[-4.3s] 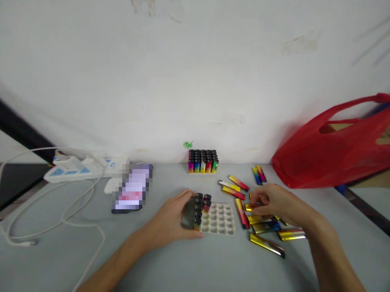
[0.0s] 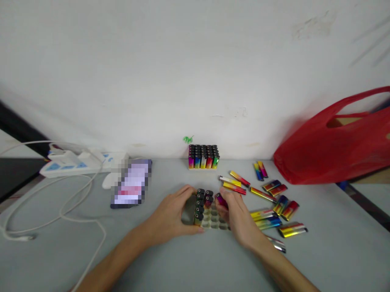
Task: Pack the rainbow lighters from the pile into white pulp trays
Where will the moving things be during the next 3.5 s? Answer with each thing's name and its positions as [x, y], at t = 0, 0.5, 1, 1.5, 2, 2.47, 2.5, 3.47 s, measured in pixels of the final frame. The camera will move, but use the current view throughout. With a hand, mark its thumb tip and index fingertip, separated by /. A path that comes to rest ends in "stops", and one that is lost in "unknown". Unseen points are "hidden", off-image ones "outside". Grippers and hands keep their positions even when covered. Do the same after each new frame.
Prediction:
magenta and gold lighter: [222, 201] [222, 196] [212, 207] [208, 205] stops
magenta and gold lighter: [263, 169] [263, 169] [263, 169] [263, 169] [262, 166] [263, 167] [264, 167] [252, 161]
right hand: [217, 195]/[218, 206] [220, 186]/[218, 198] [209, 212]/[208, 207] [239, 177]/[237, 172] [266, 177]/[263, 171] [268, 176]/[262, 176] [268, 175]/[262, 175] [253, 163]/[258, 159]

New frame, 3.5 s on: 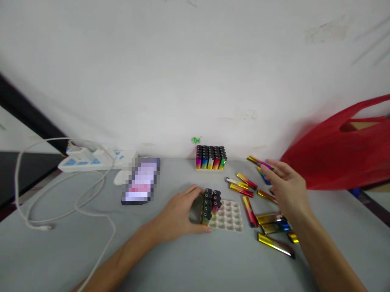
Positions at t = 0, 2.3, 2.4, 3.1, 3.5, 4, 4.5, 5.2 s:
white pulp tray: [222, 216] [219, 216] [219, 216] [219, 215] [219, 216] [219, 216] [221, 214] [220, 208]
magenta and gold lighter: [260, 163] hidden hidden [226, 202] [228, 203] [239, 245] [244, 273] [215, 247]
left hand: [213, 235]/[208, 204] [214, 231]/[207, 202] [214, 231]/[207, 202] [213, 231]/[207, 202] [214, 230]/[206, 203] [213, 231]/[207, 203] [213, 231]/[207, 203] [206, 219]/[205, 204]

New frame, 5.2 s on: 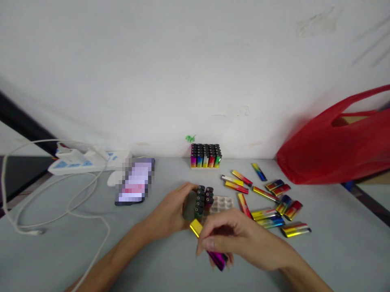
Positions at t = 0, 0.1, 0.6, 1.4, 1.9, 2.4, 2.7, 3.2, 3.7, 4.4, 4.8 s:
magenta and gold lighter: [208, 244] [208, 233] [216, 207] [206, 214] stops
silver and gold lighter: [232, 180] [232, 180] [232, 180] [232, 180] [231, 184] [234, 180] [237, 187] [235, 186] [235, 194] [232, 191] [234, 189]
left hand: [201, 217]/[200, 202] [202, 220]/[200, 200] [205, 225]/[200, 195] [204, 226]/[202, 191] [205, 226]/[202, 191] [205, 226]/[202, 192] [205, 226]/[202, 193] [205, 226]/[201, 193] stops
right hand: [203, 253]/[194, 246] [211, 263]/[197, 243] [206, 208]/[208, 212] [231, 182]/[229, 185] [230, 184]/[227, 181] [233, 176]/[231, 176] [230, 182]/[227, 180] [234, 173]/[234, 193] [229, 186]/[237, 204] [229, 176]/[224, 188] [229, 177]/[236, 201]

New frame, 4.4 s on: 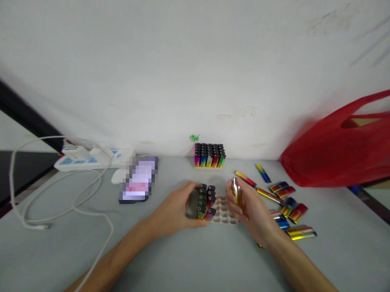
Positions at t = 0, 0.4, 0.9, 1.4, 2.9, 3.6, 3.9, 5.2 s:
silver and gold lighter: [236, 192] [238, 190] [246, 189] [231, 200] [211, 205] stops
red and gold lighter: [246, 178] [246, 178] [246, 178] [246, 178] [246, 178] [235, 180] [240, 181] [240, 194]
right hand: [234, 177]/[228, 189] [234, 178]/[240, 202] [241, 181]/[251, 200] [227, 190]/[218, 197] [250, 182]/[253, 181] [235, 179]/[235, 180] [244, 172]/[236, 175] [234, 184]/[244, 206]

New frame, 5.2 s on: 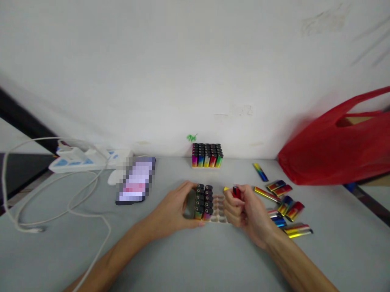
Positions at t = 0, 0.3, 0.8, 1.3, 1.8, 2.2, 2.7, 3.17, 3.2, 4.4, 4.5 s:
red and gold lighter: [236, 194] [234, 194] [232, 195] [232, 195] [235, 195] [231, 193] [219, 191] stops
red and gold lighter: [227, 190] [227, 190] hidden hidden hidden hidden hidden hidden hidden [238, 179] [243, 174]
left hand: [207, 224]/[201, 197] [206, 225]/[203, 194] [205, 227]/[204, 187] [206, 226]/[205, 191] [207, 226]/[204, 193] stops
right hand: [231, 184]/[241, 206] [230, 179]/[239, 204] [228, 179]/[234, 205] [228, 181]/[233, 205] [230, 183]/[238, 205] [230, 179]/[227, 199] [221, 187]/[214, 187] [218, 191]/[211, 191] [219, 192]/[212, 188] [238, 175]/[238, 178] [244, 169]/[244, 175]

